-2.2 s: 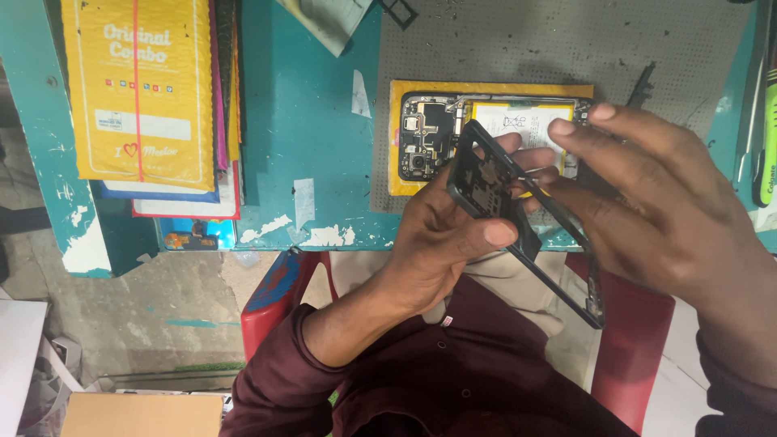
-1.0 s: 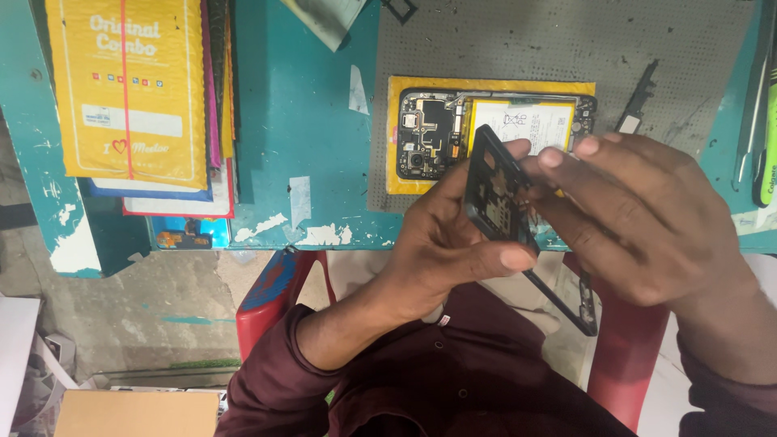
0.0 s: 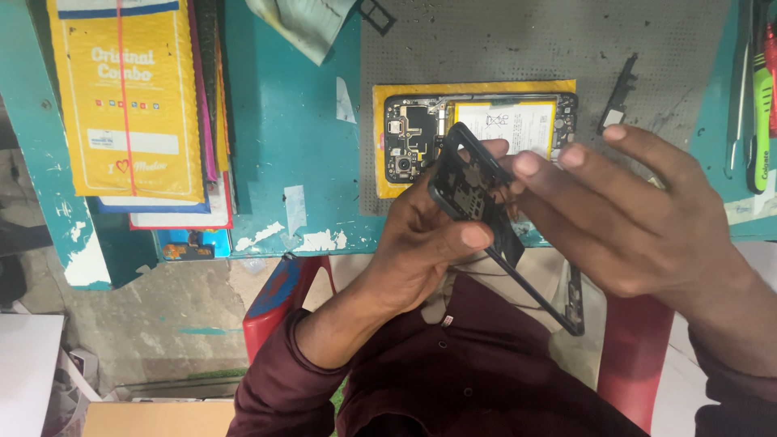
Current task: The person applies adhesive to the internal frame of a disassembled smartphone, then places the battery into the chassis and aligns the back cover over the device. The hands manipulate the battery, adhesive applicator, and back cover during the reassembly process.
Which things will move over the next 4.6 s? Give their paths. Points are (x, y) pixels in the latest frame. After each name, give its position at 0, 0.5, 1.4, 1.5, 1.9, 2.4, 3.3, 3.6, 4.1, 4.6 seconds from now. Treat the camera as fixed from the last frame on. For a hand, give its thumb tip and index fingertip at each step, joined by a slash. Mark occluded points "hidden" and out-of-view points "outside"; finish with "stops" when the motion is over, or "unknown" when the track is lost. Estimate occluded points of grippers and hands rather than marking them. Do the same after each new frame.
black phone housing frame: (510, 226) (507, 225) (413, 210) (409, 210) (405, 208) (398, 208) (403, 210) (403, 211) (401, 216) (452, 262)
small black speaker module: (618, 96) (618, 96) (632, 96) (629, 97) (633, 99) (635, 96) (572, 136) (573, 133) (576, 124) (579, 138)
left hand: (485, 231)/(495, 148) (484, 235)/(493, 158) (339, 226)/(387, 121) (335, 225)/(384, 121) (329, 233)/(378, 118) (320, 234)/(375, 119) (332, 239)/(380, 121) (332, 238)/(377, 119) (329, 247)/(378, 122) (363, 303)/(437, 141)
right hand: (529, 210)/(520, 189) (527, 217)/(517, 202) (606, 151)/(695, 31) (607, 150)/(699, 30) (613, 152)/(732, 16) (608, 152)/(738, 1) (565, 185)/(573, 131) (572, 180)/(576, 142) (596, 170)/(571, 159) (585, 211)/(536, 211)

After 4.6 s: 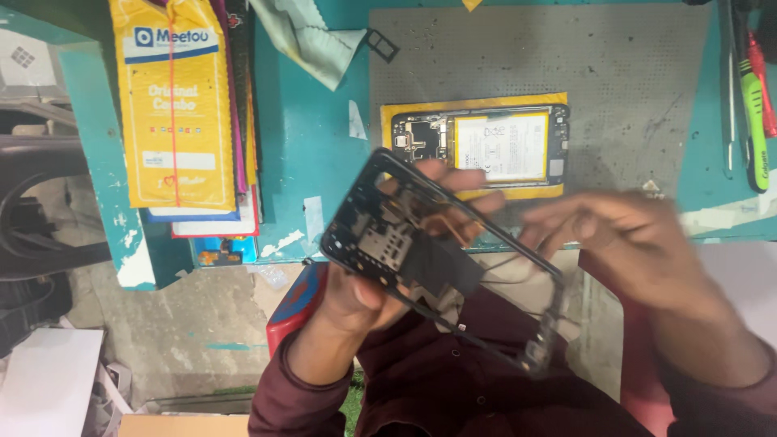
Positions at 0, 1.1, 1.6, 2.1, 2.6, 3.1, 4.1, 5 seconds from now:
black phone housing frame: (446, 261) (491, 297) (500, 283) (496, 282) (493, 310) (504, 330) (486, 147) (493, 159)
left hand: (366, 292)/(434, 158) (447, 335)/(507, 208) (490, 346)/(500, 219) (478, 351)/(500, 218) (455, 334)/(533, 225) (436, 374)/(532, 262) (418, 209)/(371, 135) (443, 214)/(418, 124)
right hand: (577, 221)/(534, 223) (563, 264)/(535, 232) (521, 256)/(522, 239) (529, 263)/(526, 239) (572, 296)/(460, 335) (588, 327)/(472, 357) (532, 201)/(544, 102) (527, 219)/(525, 140)

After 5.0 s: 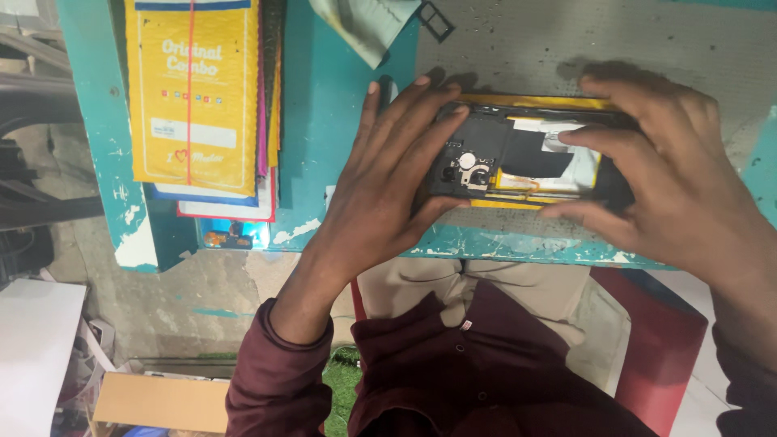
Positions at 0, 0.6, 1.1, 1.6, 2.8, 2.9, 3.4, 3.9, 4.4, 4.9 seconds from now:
black phone housing frame: (534, 155) (531, 157) (523, 151) (536, 149) (540, 144) (537, 142) (528, 142) stops
left hand: (468, 209)/(461, 108) (468, 211)/(460, 108) (460, 201)/(497, 156) (461, 203)/(489, 163) (469, 198)/(472, 122) (469, 198)/(467, 123) (469, 203)/(462, 123) (466, 202)/(459, 123) (471, 206)/(466, 121) (467, 200)/(464, 118)
right hand: (556, 221)/(572, 137) (556, 173)/(571, 158) (489, 132)/(497, 122) (479, 134)/(482, 118) (557, 211)/(556, 144) (557, 211)/(553, 140) (552, 214)/(546, 154) (538, 207)/(525, 148) (545, 199)/(519, 141) (537, 200)/(513, 143)

